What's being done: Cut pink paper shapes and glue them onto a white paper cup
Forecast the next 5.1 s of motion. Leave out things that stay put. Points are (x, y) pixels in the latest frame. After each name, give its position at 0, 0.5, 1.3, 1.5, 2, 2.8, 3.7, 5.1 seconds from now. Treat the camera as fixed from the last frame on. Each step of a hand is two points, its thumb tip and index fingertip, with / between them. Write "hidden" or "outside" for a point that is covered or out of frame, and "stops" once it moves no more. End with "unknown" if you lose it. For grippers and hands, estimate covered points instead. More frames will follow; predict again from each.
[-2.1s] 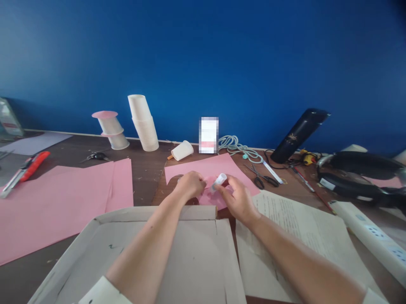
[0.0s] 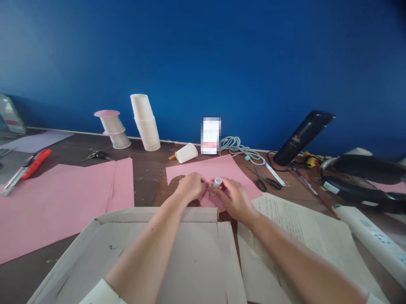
right hand: (216, 188)/(214, 182) (218, 188)/(217, 184) (214, 194)/(214, 191) (221, 186)/(221, 183) (217, 187)/(215, 184) (215, 193)/(214, 191) (216, 188)/(214, 184) (216, 189)/(216, 185)

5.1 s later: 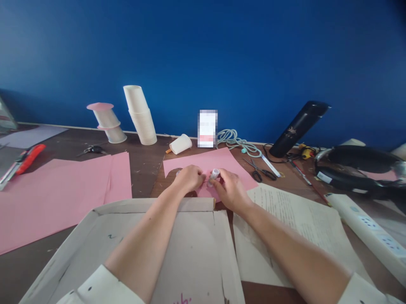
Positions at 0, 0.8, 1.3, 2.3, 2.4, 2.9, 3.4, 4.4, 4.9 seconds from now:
white glue stick: (214, 176) (212, 179) (214, 175) (219, 173) (223, 171) (213, 177) (212, 178) (227, 174) (226, 173)
right hand: (212, 180)/(212, 176) (211, 185)/(209, 179) (213, 178)/(212, 174) (218, 177)/(217, 173) (220, 175)/(219, 170) (212, 183)/(210, 179) (211, 184)/(210, 181) (230, 170)/(223, 163) (229, 168)/(225, 158)

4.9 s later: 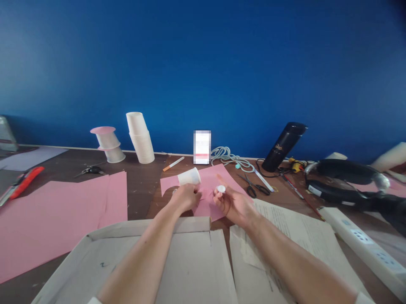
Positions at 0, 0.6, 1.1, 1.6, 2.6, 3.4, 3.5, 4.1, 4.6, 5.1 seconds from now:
white glue stick: (221, 190) (215, 189) (218, 191) (213, 194) (212, 200) (212, 200) (212, 200) (216, 190) (215, 194) (214, 195)
right hand: (223, 186)/(219, 175) (220, 189)/(215, 179) (220, 188)/(214, 180) (217, 191)/(210, 183) (215, 204)/(205, 188) (211, 202)/(205, 186) (210, 202)/(204, 187) (212, 203)/(211, 180) (216, 199)/(209, 182) (214, 198)/(208, 183)

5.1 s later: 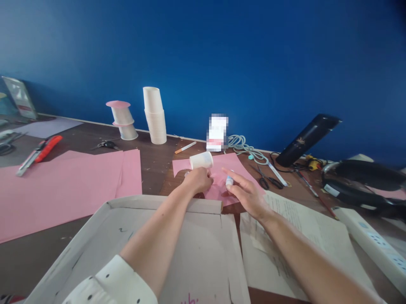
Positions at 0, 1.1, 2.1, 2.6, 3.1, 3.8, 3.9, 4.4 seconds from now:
white glue stick: (229, 181) (229, 170) (224, 173) (236, 169) (227, 177) (224, 180) stops
left hand: (212, 179)/(209, 183) (211, 180)/(209, 183) (212, 180)/(209, 182) (212, 181)/(209, 184) (212, 181)/(209, 186) (208, 186)/(209, 187) stops
right hand: (229, 184)/(223, 168) (223, 188)/(214, 168) (223, 186)/(207, 172) (228, 185)/(223, 166) (225, 187)/(214, 178) (220, 190)/(211, 182) stops

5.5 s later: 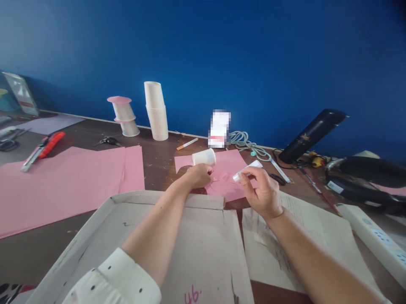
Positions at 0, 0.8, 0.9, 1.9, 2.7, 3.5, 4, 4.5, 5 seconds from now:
white glue stick: (247, 171) (227, 179) (227, 179) (225, 175) (232, 171) (229, 174) (267, 162) (263, 164) hidden
round pink paper cutout: (218, 177) (217, 177) (217, 177) (216, 177) (217, 177) (216, 178) (219, 175) (223, 165) (229, 158)
left hand: (215, 179)/(208, 181) (213, 179)/(207, 180) (213, 179)/(207, 180) (215, 178)/(210, 182) (213, 178)/(208, 180) (214, 178)/(208, 181) (218, 176)/(211, 181) (221, 167)/(216, 172) (225, 160)/(221, 166)
right hand: (242, 178)/(241, 172) (225, 182)/(227, 177) (224, 182)/(225, 177) (221, 182)/(220, 171) (225, 178)/(226, 167) (222, 185)/(219, 176) (258, 161)/(257, 164) (254, 171)/(255, 170) (253, 165)/(249, 167)

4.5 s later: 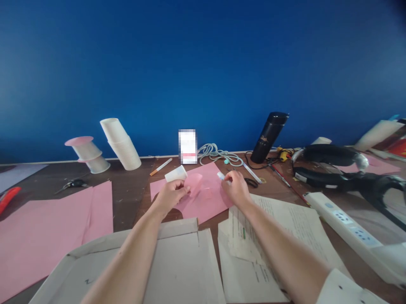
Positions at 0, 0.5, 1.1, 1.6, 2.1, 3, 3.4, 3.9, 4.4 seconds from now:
white glue stick: (223, 177) hidden hidden hidden hidden (208, 199) stops
round pink paper cutout: (193, 183) (195, 176) (211, 177) (207, 187) (209, 182) (210, 176) stops
left hand: (190, 186)/(188, 191) (191, 180)/(190, 185) (196, 192)/(207, 180) (198, 182)/(197, 181) (200, 182)/(199, 187) (204, 185)/(203, 187) stops
right hand: (225, 181)/(226, 180) (217, 179)/(216, 181) (211, 184)/(210, 188) (213, 190)/(212, 193) (214, 183)/(216, 190) (213, 181)/(213, 186) (213, 181)/(213, 186) (212, 182)/(212, 186) (212, 180)/(210, 185)

